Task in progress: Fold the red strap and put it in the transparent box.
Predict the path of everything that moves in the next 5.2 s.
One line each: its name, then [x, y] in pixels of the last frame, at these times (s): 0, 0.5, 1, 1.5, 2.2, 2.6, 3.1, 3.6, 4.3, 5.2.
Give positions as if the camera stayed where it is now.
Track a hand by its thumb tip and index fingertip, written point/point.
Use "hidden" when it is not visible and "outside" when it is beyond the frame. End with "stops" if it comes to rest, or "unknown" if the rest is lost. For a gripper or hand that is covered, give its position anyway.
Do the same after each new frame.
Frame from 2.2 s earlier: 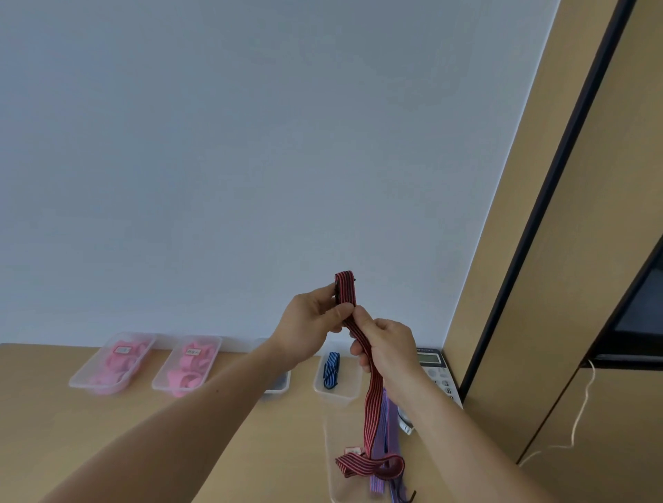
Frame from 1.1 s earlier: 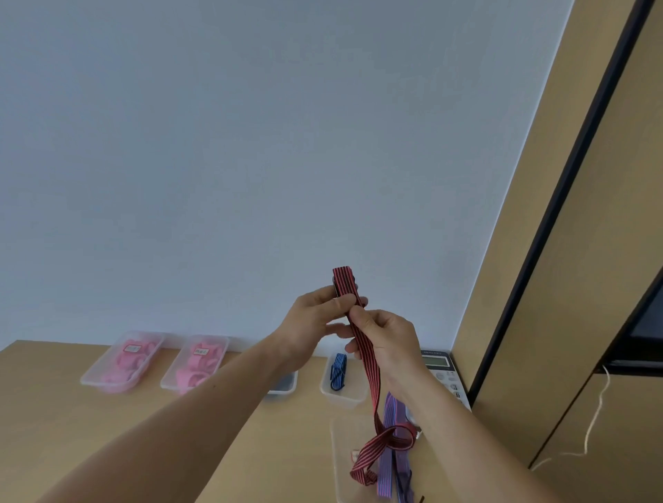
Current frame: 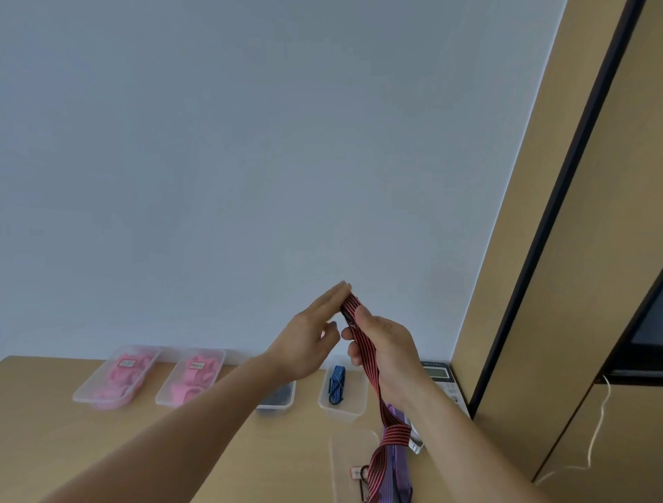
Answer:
red and black striped strap: [366, 351] [359, 329] [363, 325] [360, 327] [356, 331] [365, 342] [351, 309] [350, 309] [356, 327] [353, 312]
left hand: [333, 321]/[347, 282] [351, 300]/[360, 302] [346, 304]/[354, 281] [335, 301]/[355, 307] [345, 309]/[352, 304] [338, 319]/[356, 290] [346, 302]/[346, 290] [347, 301]/[349, 289] [346, 322]/[346, 295] [347, 299]/[349, 293]
right hand: [358, 307]/[343, 324] [349, 312]/[345, 324] [368, 286]/[346, 322] [359, 304]/[342, 316] [357, 312]/[355, 344] [363, 300]/[340, 329] [348, 312]/[343, 326] [356, 315]/[354, 335] [364, 309]/[350, 339] [363, 315]/[351, 341]

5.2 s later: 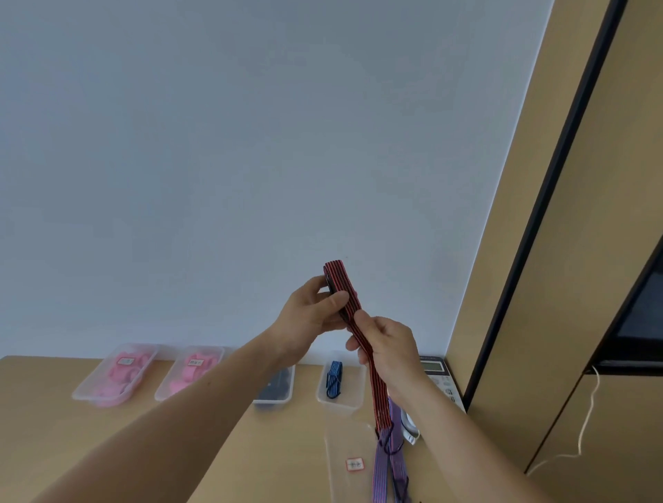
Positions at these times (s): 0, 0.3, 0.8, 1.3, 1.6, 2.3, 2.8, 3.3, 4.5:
red and black striped strap: [349, 306] [351, 310] [353, 323] [350, 305] [349, 295] [356, 328] [347, 313] [346, 303] [374, 312]
left hand: [343, 293]/[345, 287] [346, 313]/[354, 282] [338, 319]/[337, 277] [345, 289]/[355, 306] [351, 295]/[351, 295] [336, 329]/[356, 286] [350, 316]/[351, 300] [351, 298]/[345, 288] [366, 303]/[385, 308]
right hand: [359, 308]/[347, 333] [368, 298]/[346, 336] [359, 303]/[339, 322] [355, 302]/[341, 325] [358, 307]/[352, 341] [361, 308]/[341, 322] [345, 330]/[346, 302] [355, 312]/[360, 306] [386, 316]/[391, 324]

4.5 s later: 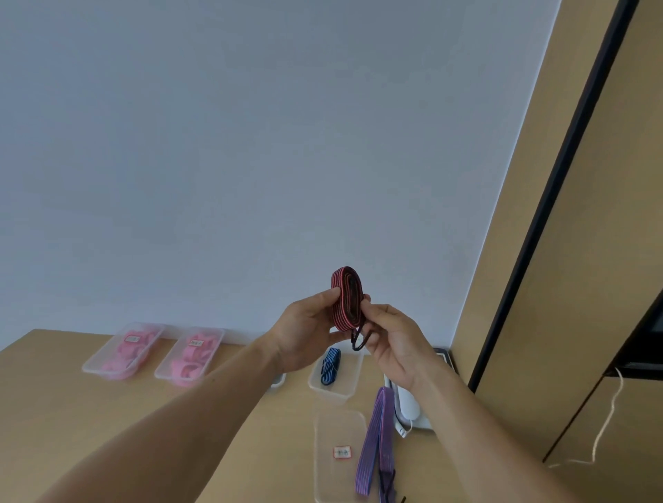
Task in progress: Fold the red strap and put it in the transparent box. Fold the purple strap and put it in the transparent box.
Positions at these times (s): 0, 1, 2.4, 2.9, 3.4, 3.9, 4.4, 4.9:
red and black striped strap: [348, 301] [335, 336] [349, 368] [350, 371] [348, 361] stops
purple striped strap: [378, 441] [378, 441] [378, 441] [378, 441] [378, 441] [378, 447] [382, 446] [375, 421]
left hand: [340, 290]/[364, 296] [325, 329]/[327, 342] [340, 371]/[348, 345] [342, 372]/[353, 344] [341, 369]/[347, 343] [353, 447]/[364, 430] [370, 459]/[376, 439] [382, 372]/[389, 371]
right hand: [360, 306]/[368, 314] [334, 333]/[343, 329] [350, 352]/[358, 358] [354, 351]/[355, 352] [351, 359]/[353, 355] [386, 477]/[390, 482] outside [397, 344]/[398, 347]

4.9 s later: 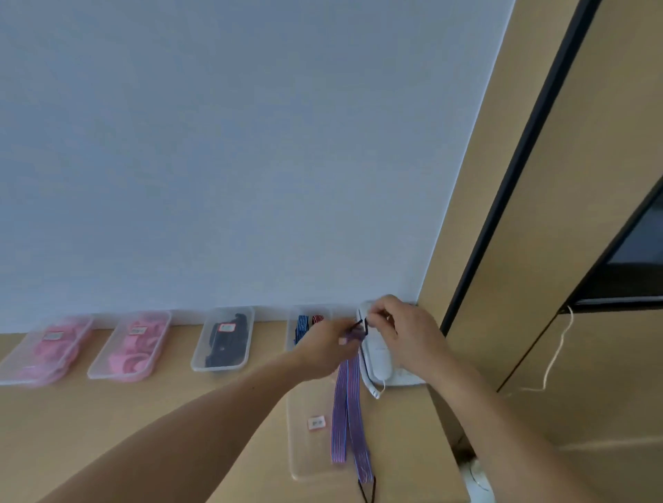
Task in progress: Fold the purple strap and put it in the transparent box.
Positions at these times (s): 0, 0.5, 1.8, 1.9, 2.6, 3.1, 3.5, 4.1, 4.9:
purple striped strap: [349, 394] [360, 297] [368, 288] [371, 287] [363, 279] [363, 287] [367, 294] [361, 274] [368, 288]
left hand: [354, 344]/[362, 342] [327, 237]/[353, 251] [343, 258]/[356, 251] [336, 261]/[360, 247] [353, 242]/[361, 265] [347, 246]/[347, 258] [326, 262]/[356, 243] [345, 250]/[360, 256] [321, 259]/[352, 227]
right hand: [369, 314]/[371, 317] [347, 265]/[345, 263] [368, 244]/[342, 279] [371, 235]/[346, 266] [359, 239]/[343, 272] [349, 258]/[343, 288] [362, 245]/[336, 270] [361, 246]/[351, 285] [354, 245]/[335, 266]

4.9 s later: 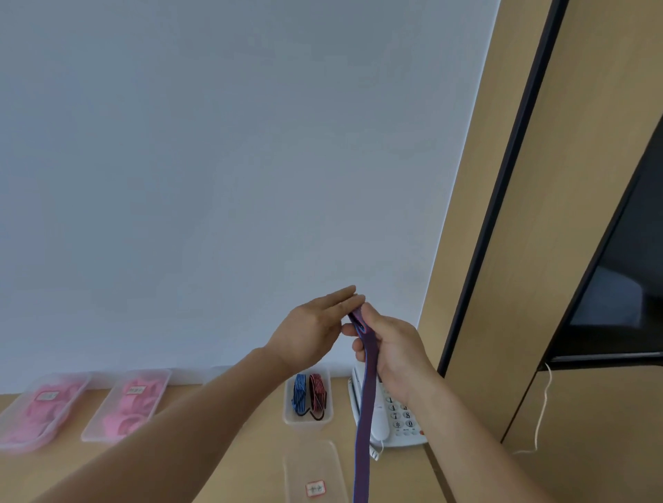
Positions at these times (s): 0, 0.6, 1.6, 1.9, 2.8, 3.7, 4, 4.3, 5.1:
purple striped strap: [369, 342] [356, 326] [355, 316] [353, 318] [357, 324] [362, 333] [351, 319] [346, 302] [364, 315]
left hand: [331, 315]/[358, 289] [350, 306]/[360, 303] [346, 297]/[357, 308] [346, 303]/[356, 299] [350, 298]/[358, 314] [327, 316]/[350, 290] [346, 296]/[353, 313] [349, 299]/[350, 277] [345, 298]/[342, 269]
right hand: [360, 304]/[344, 322] [352, 313]/[355, 346] [349, 309]/[345, 325] [352, 308]/[353, 340] [357, 303]/[346, 330] [356, 300]/[341, 324] [348, 306]/[342, 324] [351, 305]/[348, 335] [374, 288]/[349, 312]

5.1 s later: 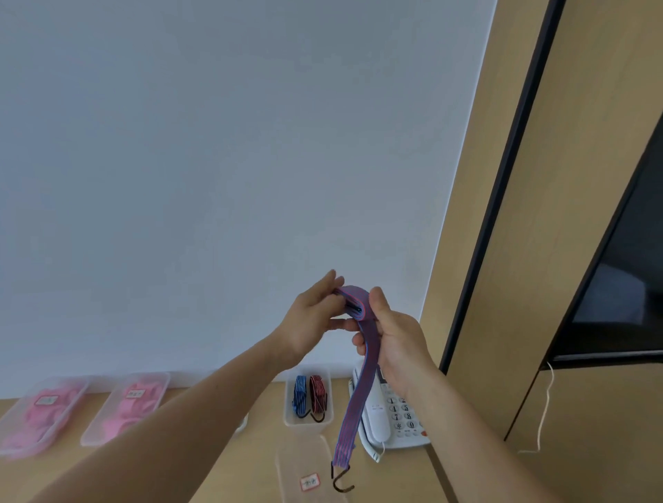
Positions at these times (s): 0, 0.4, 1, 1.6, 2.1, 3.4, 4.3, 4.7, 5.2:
purple striped strap: [363, 316] [357, 307] [354, 307] [353, 306] [344, 299] [351, 312] [355, 324] [320, 337] [297, 373]
left hand: [343, 299]/[340, 270] [350, 287]/[361, 307] [349, 302]/[358, 291] [337, 301]/[333, 287] [348, 293]/[351, 294] [353, 310]/[348, 297] [352, 348]/[347, 304] [325, 332]/[308, 332] [295, 356]/[292, 375]
right hand: [372, 289]/[347, 314] [370, 289]/[346, 322] [360, 306]/[351, 343] [365, 295]/[342, 314] [354, 305]/[345, 335] [338, 327]/[349, 309] [366, 308]/[348, 336] [334, 340]/[331, 342] [296, 371]/[298, 364]

